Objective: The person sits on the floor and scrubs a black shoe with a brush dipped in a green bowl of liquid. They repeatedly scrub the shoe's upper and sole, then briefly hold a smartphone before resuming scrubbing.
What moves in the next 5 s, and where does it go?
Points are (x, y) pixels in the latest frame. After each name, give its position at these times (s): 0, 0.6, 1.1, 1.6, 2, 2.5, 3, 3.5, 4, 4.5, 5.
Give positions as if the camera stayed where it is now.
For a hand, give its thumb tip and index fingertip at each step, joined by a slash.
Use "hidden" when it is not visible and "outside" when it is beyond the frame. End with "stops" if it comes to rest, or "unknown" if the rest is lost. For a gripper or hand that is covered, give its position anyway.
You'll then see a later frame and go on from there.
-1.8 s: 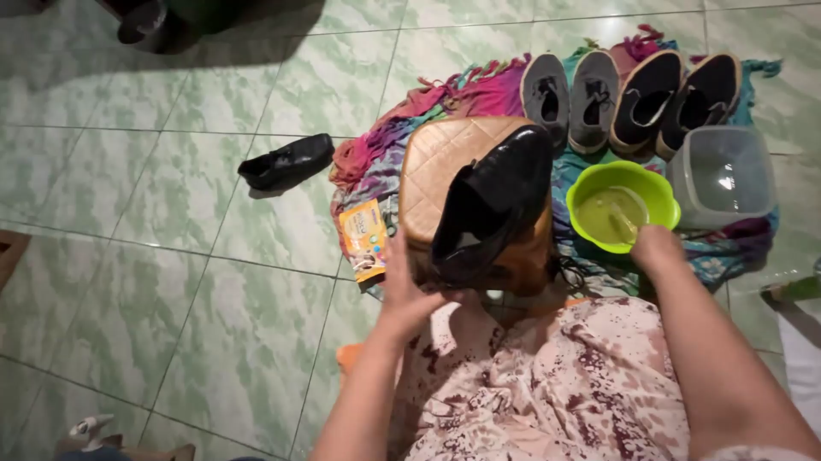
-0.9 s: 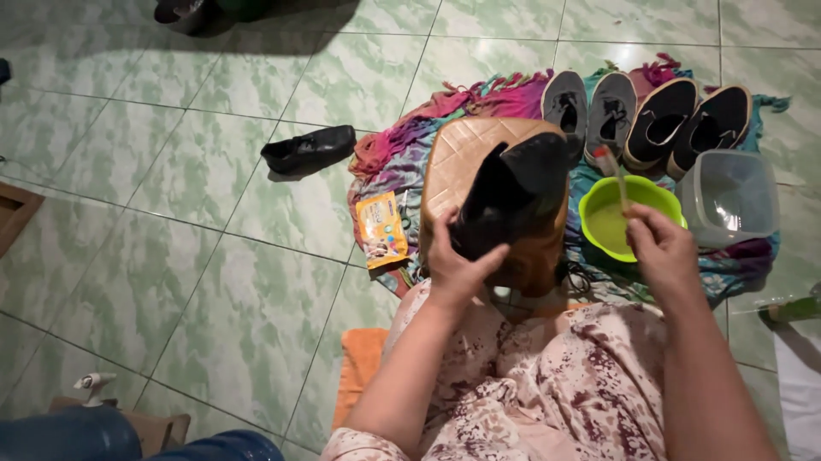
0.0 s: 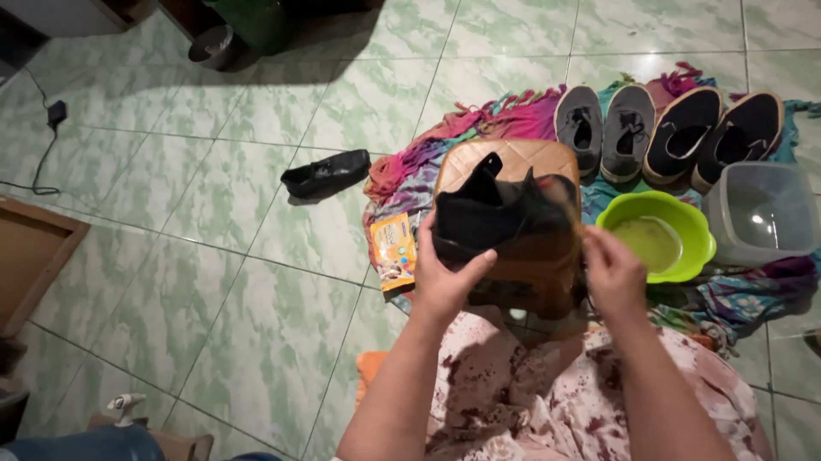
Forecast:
black leather shoe: (500, 215) (496, 215) (510, 217) (501, 214) (495, 213) (492, 216) (523, 215) (542, 230) (529, 249) (535, 259) (533, 263)
yellowish toothbrush: (572, 215) (557, 222) (523, 256) (540, 232) (528, 247) (558, 229) (555, 258) (573, 241) (560, 263) (586, 230) (531, 300)
left hand: (499, 257)/(443, 210) (493, 254)/(433, 203) (515, 269)/(456, 204) (502, 259)/(444, 207) (482, 247)/(430, 206) (487, 258)/(432, 210) (513, 273)/(488, 196) (512, 293)/(477, 202) (489, 301)/(462, 232) (492, 314)/(509, 275) (484, 299)/(465, 251)
right hand: (585, 241)/(585, 228) (574, 251)/(571, 249) (538, 274)/(538, 270) (561, 264)/(553, 262) (544, 270)/(539, 265) (575, 252)/(571, 251) (599, 286)/(599, 271) (645, 270)/(635, 285) (607, 286)/(598, 280) (631, 247)/(630, 264) (575, 321)/(575, 320)

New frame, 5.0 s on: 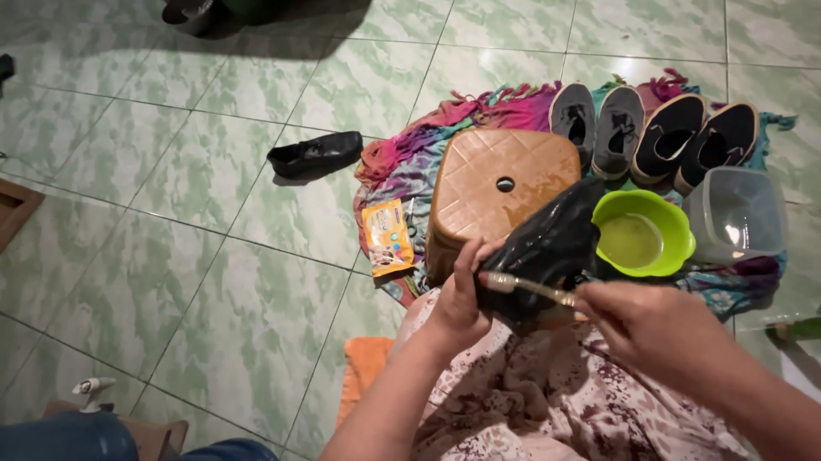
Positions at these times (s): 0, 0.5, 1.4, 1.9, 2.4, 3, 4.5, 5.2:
black leather shoe: (545, 254) (544, 261) (495, 214) (491, 209) (519, 180) (567, 181) (511, 208) (518, 203)
yellowish toothbrush: (539, 289) (608, 216) (590, 234) (531, 250) (560, 250) (600, 237) (541, 231) (591, 226)
left hand: (492, 288)/(480, 239) (477, 298)/(504, 254) (487, 262)/(433, 223) (506, 249)/(448, 205) (540, 214)/(486, 169) (590, 233)/(538, 172) (490, 244)/(448, 213) (491, 218)/(486, 210)
right hand: (583, 311)/(581, 310) (638, 231)/(627, 240) (599, 259)/(590, 247) (547, 296)/(540, 271) (596, 287)/(586, 259) (659, 293)/(649, 249) (559, 272)/(554, 253) (608, 271)/(601, 262)

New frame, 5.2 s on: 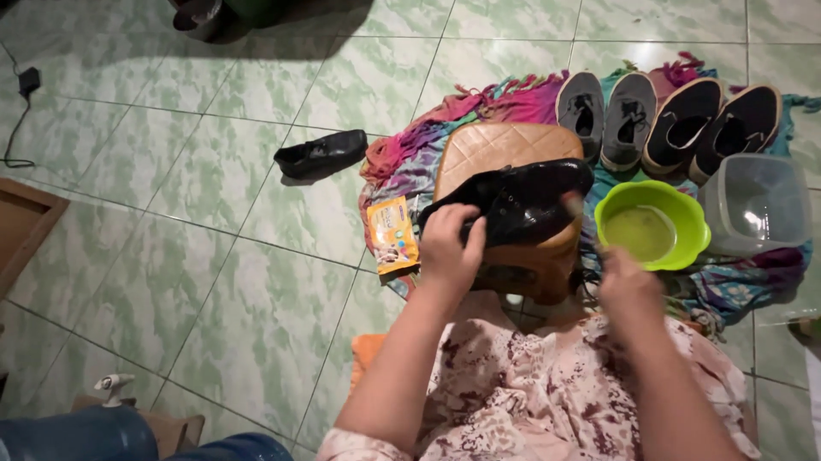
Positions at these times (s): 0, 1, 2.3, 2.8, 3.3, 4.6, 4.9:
black leather shoe: (511, 204) (518, 208) (529, 186) (518, 171) (496, 187) (484, 198) (486, 200)
yellowish toothbrush: (588, 225) (606, 187) (651, 251) stops
smartphone: hidden hidden hidden hidden outside (810, 257) (809, 261)
left hand: (483, 219)/(478, 211) (502, 182)/(514, 193) (505, 183)/(504, 184) (449, 164)/(499, 141) (459, 181)/(483, 147) (465, 188)/(473, 178) (466, 188)/(475, 177)
right hand: (608, 270)/(602, 261) (619, 225)/(616, 210) unknown

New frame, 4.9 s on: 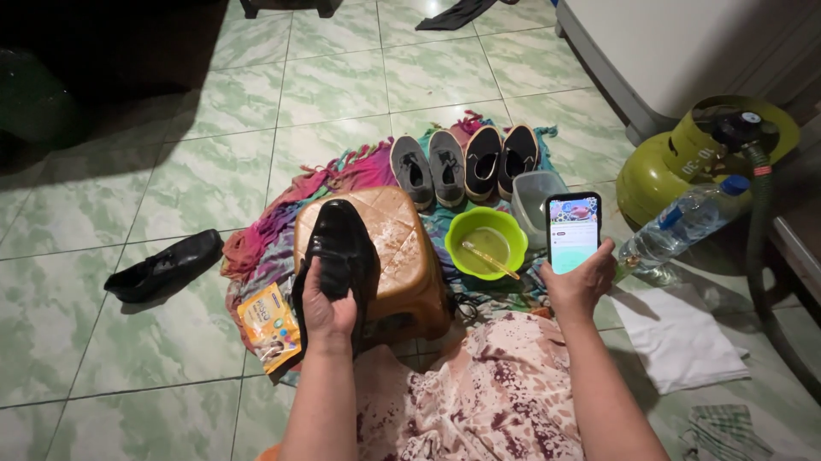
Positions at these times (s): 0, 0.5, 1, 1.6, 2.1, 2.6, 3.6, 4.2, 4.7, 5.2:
smartphone: (573, 234) (575, 236) (577, 237) (578, 247) (582, 251) (583, 252) (735, 340) (759, 363) (690, 294) (677, 282)
left hand: (319, 255)/(326, 243) (319, 254)/(326, 243) (320, 255)/(327, 244) (320, 256)/(327, 244) (319, 257)/(326, 244) (320, 257)/(326, 244) (345, 241)/(352, 238) (330, 244)/(338, 235) (339, 237)/(345, 239) (336, 237)/(343, 241)
right hand: (548, 266)/(611, 237) (550, 267)/(613, 239) (552, 268)/(615, 240) (553, 276)/(610, 254) (554, 279)/(614, 259) (554, 279)/(612, 259) (688, 350)/(766, 379) (704, 382)/(797, 393) (646, 315)/(723, 309) (634, 305)/(708, 297)

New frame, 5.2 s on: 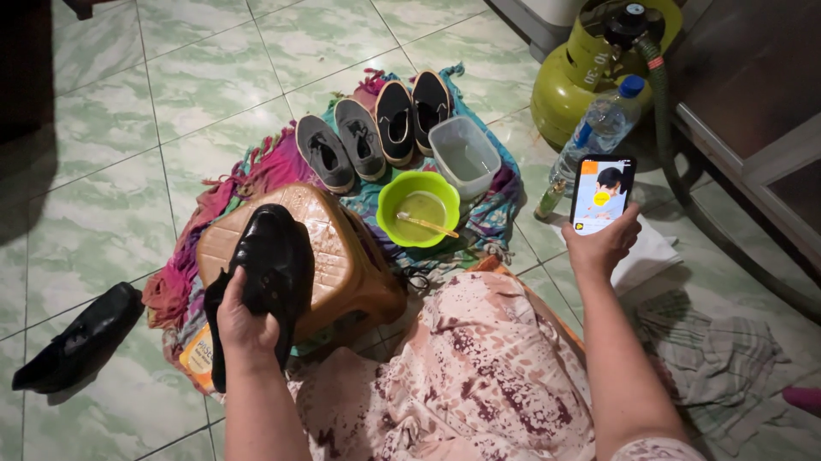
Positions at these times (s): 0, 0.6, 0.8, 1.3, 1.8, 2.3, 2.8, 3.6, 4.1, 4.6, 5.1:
black leather shoe: (269, 274) (269, 273) (269, 273) (264, 275) (267, 268) (271, 273) (273, 276) (262, 283) (264, 305) (257, 320) (241, 360)
yellowish toothbrush: (427, 224) (427, 224) (427, 224) (427, 224) (427, 224) (421, 223) (449, 232) (285, 283) (307, 245) (271, 308) (272, 307)
smartphone: (602, 197) (593, 194) (599, 200) (701, 334) (693, 327) hidden hidden hidden hidden hidden hidden
left hand: (242, 261)/(252, 261) (242, 262)/(252, 263) (243, 262)/(252, 265) (247, 258)/(255, 253) (226, 267)/(246, 257) (234, 264)/(260, 261) (241, 268)/(263, 258) (239, 292)/(258, 281) (236, 308)/(261, 291) (223, 326)/(263, 298) (308, 338)/(274, 322)
right hand: (570, 229)/(633, 203) (565, 227)/(626, 200) (570, 233)/(632, 205) (671, 333)/(707, 336) (610, 233)/(644, 221) (457, 227)/(448, 218) (486, 233)/(486, 233) (335, 285)/(326, 281) (357, 247)/(341, 235) (344, 306)/(319, 304) (341, 312)/(315, 305)

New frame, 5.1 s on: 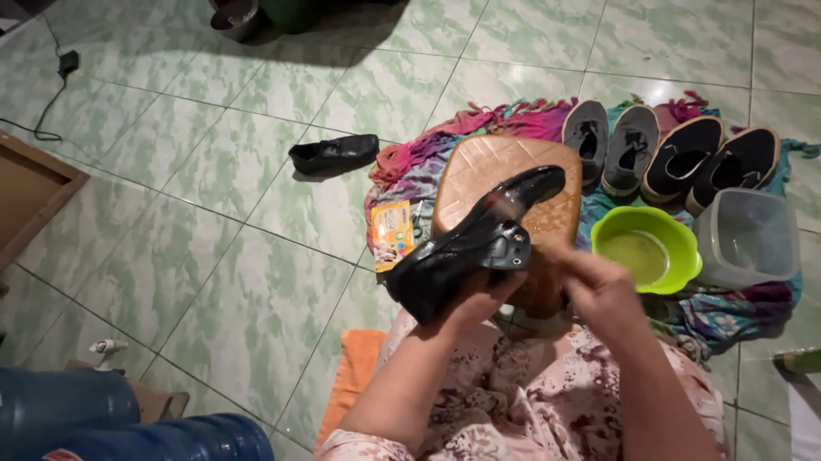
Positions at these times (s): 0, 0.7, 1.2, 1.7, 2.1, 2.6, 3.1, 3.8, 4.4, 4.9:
black leather shoe: (471, 246) (496, 238) (492, 227) (500, 234) (500, 235) (482, 223) (476, 218) (483, 232) (484, 234) (476, 221)
yellowish toothbrush: (529, 228) (518, 233) (517, 232) (528, 223) (510, 261) (519, 252) (506, 243) (558, 204) (562, 205) (545, 213)
left hand: (535, 273)/(508, 240) (477, 217)/(514, 210) (436, 217)/(492, 214) (447, 217)/(502, 225) (450, 219)/(483, 226) (428, 215)/(463, 211) (410, 209)/(470, 204) (442, 217)/(479, 229) (434, 210)/(486, 224) (409, 212)/(470, 202)
right hand: (549, 278)/(535, 255) (554, 274)/(537, 249) (563, 277)/(545, 255) (575, 269)/(555, 244) (580, 300)/(541, 272) (583, 289)/(553, 259) (559, 285)/(538, 264) (584, 254)/(575, 234) (590, 254)/(580, 234) (583, 257)/(571, 237)

